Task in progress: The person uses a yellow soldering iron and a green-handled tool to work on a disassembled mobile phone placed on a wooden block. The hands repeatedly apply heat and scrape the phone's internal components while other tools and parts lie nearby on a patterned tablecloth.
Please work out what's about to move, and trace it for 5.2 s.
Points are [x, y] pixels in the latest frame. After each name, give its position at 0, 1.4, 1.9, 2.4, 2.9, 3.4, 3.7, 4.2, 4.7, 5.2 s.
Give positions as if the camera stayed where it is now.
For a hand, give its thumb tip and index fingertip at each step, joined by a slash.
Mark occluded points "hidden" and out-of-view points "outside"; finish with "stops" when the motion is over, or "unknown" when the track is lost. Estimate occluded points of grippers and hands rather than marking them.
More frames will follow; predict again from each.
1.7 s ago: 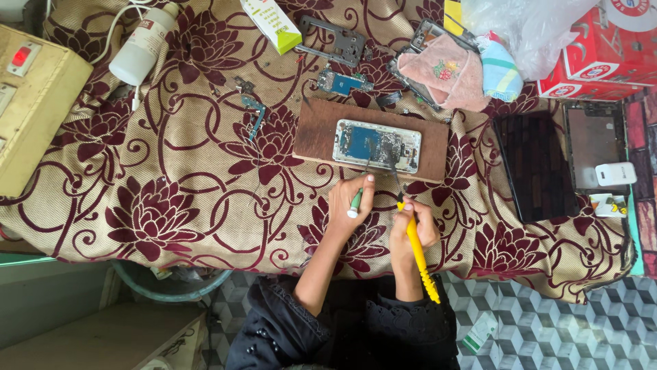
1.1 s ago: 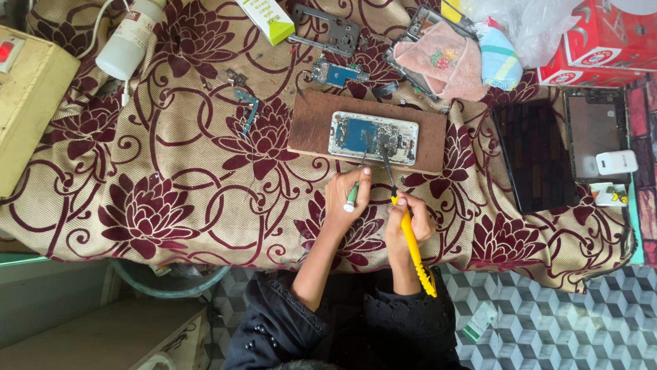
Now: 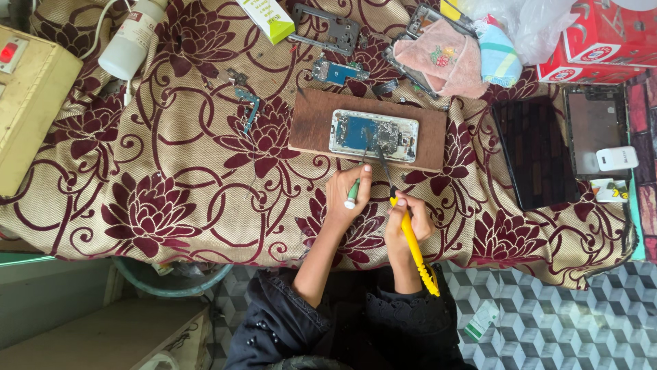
yellow soldering iron: [406, 222] [410, 223] [436, 239] [458, 239] [447, 221] [429, 201] [432, 207] [480, 238] [536, 311] [460, 225]
green-handled screwdriver: [355, 188] [355, 187] [352, 191] [351, 186] [353, 191] [356, 191] [357, 191] [340, 216] [340, 210] [341, 190]
left hand: [367, 165]/[363, 186] [366, 165]/[365, 185] [364, 166]/[363, 190] [363, 161]/[362, 183] [364, 167]/[363, 193] [366, 167]/[366, 191] [370, 171]/[366, 189] [356, 186]/[355, 187] [355, 188]/[346, 190] [346, 175]/[342, 175]
right hand: [402, 201]/[400, 195] [406, 201]/[404, 197] [440, 215]/[441, 208] [469, 224]/[470, 213] [449, 194]/[437, 188] [426, 175]/[414, 173] [428, 183]/[420, 179] [492, 222]/[482, 212] [557, 297]/[543, 282] [457, 198]/[450, 193]

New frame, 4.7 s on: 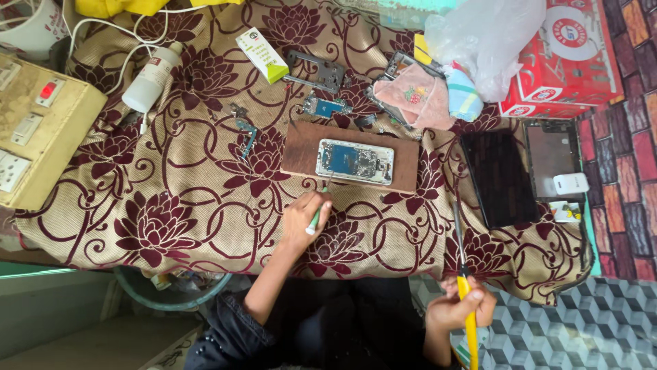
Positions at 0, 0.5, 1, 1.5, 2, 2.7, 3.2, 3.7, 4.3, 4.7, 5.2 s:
yellow soldering iron: [467, 303] [411, 233] [412, 225] [406, 223] [407, 225] [404, 225] stops
green-handled screwdriver: [316, 217] [321, 203] [328, 212] stops
left hand: [329, 199]/[322, 201] [325, 191]/[322, 192] [336, 198]/[333, 197] stops
right hand: [482, 291]/[474, 281] [408, 211]/[404, 207] [423, 200]/[405, 199] [410, 198]/[397, 196] [412, 199]/[400, 199] [407, 200]/[395, 198] stops

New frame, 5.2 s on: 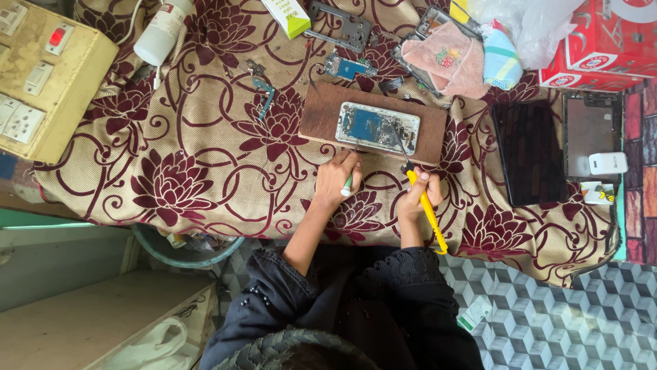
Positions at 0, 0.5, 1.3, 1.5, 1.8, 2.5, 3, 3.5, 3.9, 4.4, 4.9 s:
right hand: [428, 167]/[416, 169] [429, 168]/[417, 170] [431, 168]/[419, 170] [428, 165]/[415, 168] [425, 165]/[416, 168] [420, 164]/[412, 162] [415, 165]/[408, 163] [417, 166]/[412, 166] [418, 168]/[411, 171] [424, 168]/[415, 174] [423, 171]/[415, 172]

